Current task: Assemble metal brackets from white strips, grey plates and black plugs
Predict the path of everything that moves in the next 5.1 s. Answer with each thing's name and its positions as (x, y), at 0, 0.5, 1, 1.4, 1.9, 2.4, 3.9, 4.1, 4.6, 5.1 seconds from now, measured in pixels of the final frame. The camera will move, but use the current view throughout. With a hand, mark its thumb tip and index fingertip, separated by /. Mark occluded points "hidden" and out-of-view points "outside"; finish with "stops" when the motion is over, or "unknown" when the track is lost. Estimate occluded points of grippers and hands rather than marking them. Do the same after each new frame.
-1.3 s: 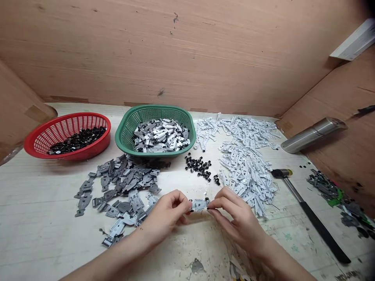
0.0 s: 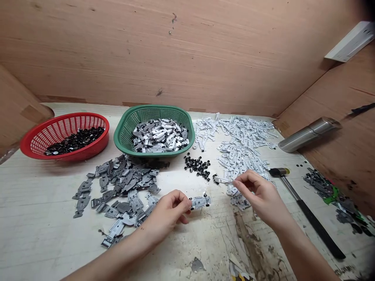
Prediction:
grey plate: (199, 202) (201, 206) (201, 205) (201, 207) (193, 211) (194, 211) hidden hidden hidden hidden
black axle-shaped plug: (191, 204) (192, 206) (194, 206) (193, 206) (184, 209) (185, 208) hidden hidden hidden hidden
black axle-shaped plug: (206, 200) (208, 203) (209, 202) (209, 204) (203, 209) (204, 209) hidden hidden hidden hidden
white strip: (224, 181) (204, 204) (203, 203) (202, 205) (194, 209) (194, 209) hidden hidden hidden hidden
grey plate: hidden hidden hidden hidden hidden hidden (187, 205) (193, 206) (193, 204) (197, 206)
black axle-shaped plug: hidden hidden hidden hidden hidden hidden hidden hidden (215, 180) (203, 198)
left hand: (194, 198)/(188, 207) (195, 202)/(189, 209) (195, 202)/(191, 209) (198, 203)/(192, 208) (201, 209)/(197, 214) (201, 209)/(198, 214) (182, 203)/(185, 199) (192, 213)/(200, 204) (195, 199)/(195, 196) (195, 199)/(195, 205)
right hand: (236, 182)/(238, 188) (214, 199)/(222, 207) (213, 200)/(220, 205) (212, 204)/(212, 208) (205, 206)/(206, 214) (203, 213)/(210, 220) (213, 181)/(210, 184) (216, 185)/(213, 187) (218, 189)/(215, 190) (207, 204)/(203, 205)

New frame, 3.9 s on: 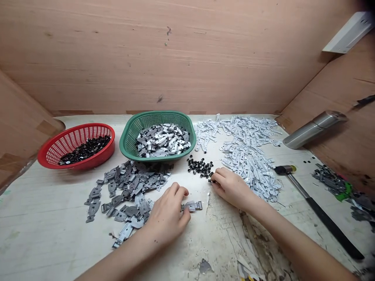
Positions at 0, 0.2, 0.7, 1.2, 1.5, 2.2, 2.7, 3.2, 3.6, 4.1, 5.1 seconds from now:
grey plate: (192, 207) (198, 207) (198, 206) (201, 207) (200, 206) (204, 206) (203, 205) stops
black axle-shaped plug: hidden hidden (218, 181) (207, 199) (201, 203) (195, 206) stops
black axle-shaped plug: hidden hidden hidden hidden hidden hidden (217, 184) (218, 194) (209, 206) stops
left hand: (187, 205)/(190, 200) (197, 214)/(204, 205) (199, 200)/(199, 197) (199, 201)/(200, 206) (202, 202)/(195, 206) (195, 204)/(192, 209) (194, 202)/(190, 207) (195, 202)/(190, 208) (196, 204)/(191, 208) (196, 203)/(191, 208) (195, 201)/(189, 206)
right hand: (216, 182)/(214, 185) (220, 186)/(217, 188) (222, 190)/(218, 190) (211, 205)/(207, 206) (211, 209)/(203, 212) (221, 188)/(216, 188) (217, 186)/(211, 187) (221, 196)/(222, 200) (215, 211)/(213, 215) (216, 208)/(215, 206) (234, 167)/(232, 164)

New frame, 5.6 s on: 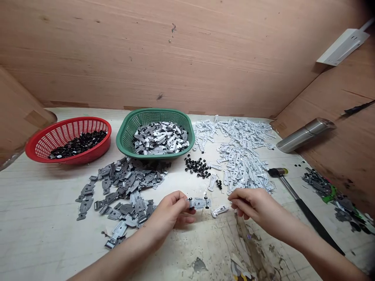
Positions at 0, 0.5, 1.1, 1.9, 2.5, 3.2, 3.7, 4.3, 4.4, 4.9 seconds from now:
grey plate: (199, 203) (198, 203) (198, 203) (198, 205) (199, 205) (196, 214) (194, 215) (190, 209) stops
black axle-shaped plug: (190, 204) (190, 203) (189, 204) (190, 204) (190, 204) (188, 210) hidden hidden hidden (182, 207)
black axle-shaped plug: (207, 203) (206, 202) (205, 202) (205, 203) (207, 205) (204, 215) (202, 218) (199, 212) stops
white strip: (219, 211) (218, 211) (217, 212) (200, 203) (199, 204) (197, 212) (196, 213) (192, 208) stops
left hand: (192, 201)/(186, 206) (191, 201)/(185, 205) (191, 201)/(185, 205) (192, 202)/(186, 205) (194, 199)/(187, 204) (204, 216)/(200, 211) (200, 213)/(200, 215) (198, 207)/(196, 210) stops
right hand: (234, 200)/(230, 207) (227, 218)/(218, 220) (229, 211)/(235, 217) (209, 200)/(215, 207) (209, 204)/(208, 209) (204, 205)/(207, 211) (201, 207)/(204, 214) (199, 213)/(204, 215) (200, 210)/(205, 213) (199, 204)/(202, 213)

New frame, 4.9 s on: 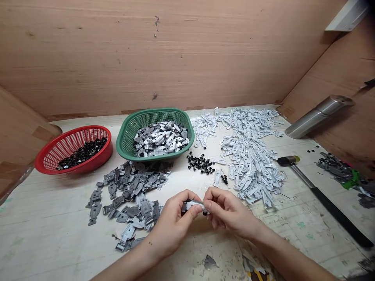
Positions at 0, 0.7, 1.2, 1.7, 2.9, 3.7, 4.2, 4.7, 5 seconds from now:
black axle-shaped plug: (205, 211) (201, 203) (205, 205) hidden hidden hidden hidden hidden hidden
grey plate: hidden hidden hidden hidden (193, 194) (207, 213) (203, 208) (201, 205) (206, 205)
black axle-shaped plug: hidden hidden hidden hidden hidden (225, 178) (220, 188) (196, 204) (196, 205)
left hand: (203, 205)/(202, 208) (200, 197)/(197, 201) (199, 202)/(200, 205) (165, 180)/(166, 177) (188, 200)/(187, 199) (203, 208)/(199, 206) (193, 205)/(193, 210) (197, 201)/(194, 209) (196, 200)/(193, 208)
right hand: (202, 202)/(207, 210) (207, 212)/(205, 193) (211, 209)/(213, 215) (176, 138)/(177, 139) (225, 174)/(224, 177) (232, 182)/(230, 183) (223, 190)/(223, 193) (203, 208)/(198, 212) (222, 190)/(217, 188)

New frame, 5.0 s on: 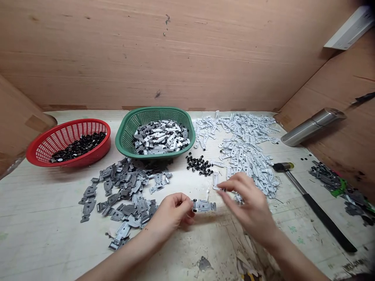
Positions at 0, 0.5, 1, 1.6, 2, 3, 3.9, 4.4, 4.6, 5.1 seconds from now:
grey plate: (204, 206) (202, 205) (203, 205) (200, 201) (200, 203) (195, 194) (195, 197) (195, 197) (195, 198) (190, 187)
black axle-shaped plug: (195, 206) (193, 204) (193, 204) (191, 201) (192, 203) (186, 195) (187, 196) (187, 195) (187, 195) hidden
black axle-shaped plug: hidden (222, 191) (224, 183) (213, 199) (208, 204) (202, 193) (203, 195) (203, 195) (203, 196) (199, 186)
white strip: (216, 180) (216, 180) (216, 180) (216, 180) (216, 180) (217, 178) (197, 194) (196, 195) (195, 195) (191, 185)
left hand: (195, 200)/(191, 208) (194, 197)/(189, 206) (194, 198)/(189, 206) (193, 196)/(188, 204) (195, 198)/(188, 204) (186, 189)/(183, 197) (188, 191)/(184, 198) (189, 191)/(183, 198) (191, 192)/(186, 195) (189, 187)/(192, 185)
right hand: (221, 192)/(216, 190) (226, 192)/(222, 194) (224, 182)/(224, 182) (216, 203)/(217, 204) (215, 209)/(211, 212) (221, 183)/(215, 179) (206, 190)/(210, 196) (206, 194)/(207, 197) (205, 194)/(207, 200) (200, 183)/(202, 191)

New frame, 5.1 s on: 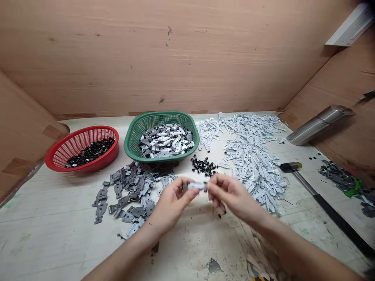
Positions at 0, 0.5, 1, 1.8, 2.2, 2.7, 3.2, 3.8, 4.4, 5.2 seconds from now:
grey plate: hidden hidden (191, 176) (207, 199) (205, 202) (206, 198) stops
black axle-shaped plug: hidden (233, 193) (226, 194) (211, 197) (204, 203) (198, 201) stops
black axle-shaped plug: (222, 214) (222, 214) (222, 214) hidden hidden hidden (215, 198) (214, 195) (216, 198) (213, 199)
white strip: hidden (223, 164) (223, 164) (223, 164) (223, 164) (223, 164) (223, 164) (218, 161) (224, 194) (208, 197)
left hand: (195, 187)/(198, 185) (174, 181)/(177, 181) (185, 184)/(187, 184) (207, 199)/(200, 202) (207, 200)/(201, 211) (204, 196)/(197, 207) stops
right hand: (206, 183)/(208, 191) (222, 153)/(223, 157) (238, 194)/(233, 199) (219, 202)/(216, 204) (211, 206)/(208, 210) (226, 216)/(222, 225) (221, 202)/(216, 203) (224, 163)/(217, 162) (234, 189)/(236, 195) (218, 190)/(225, 197)

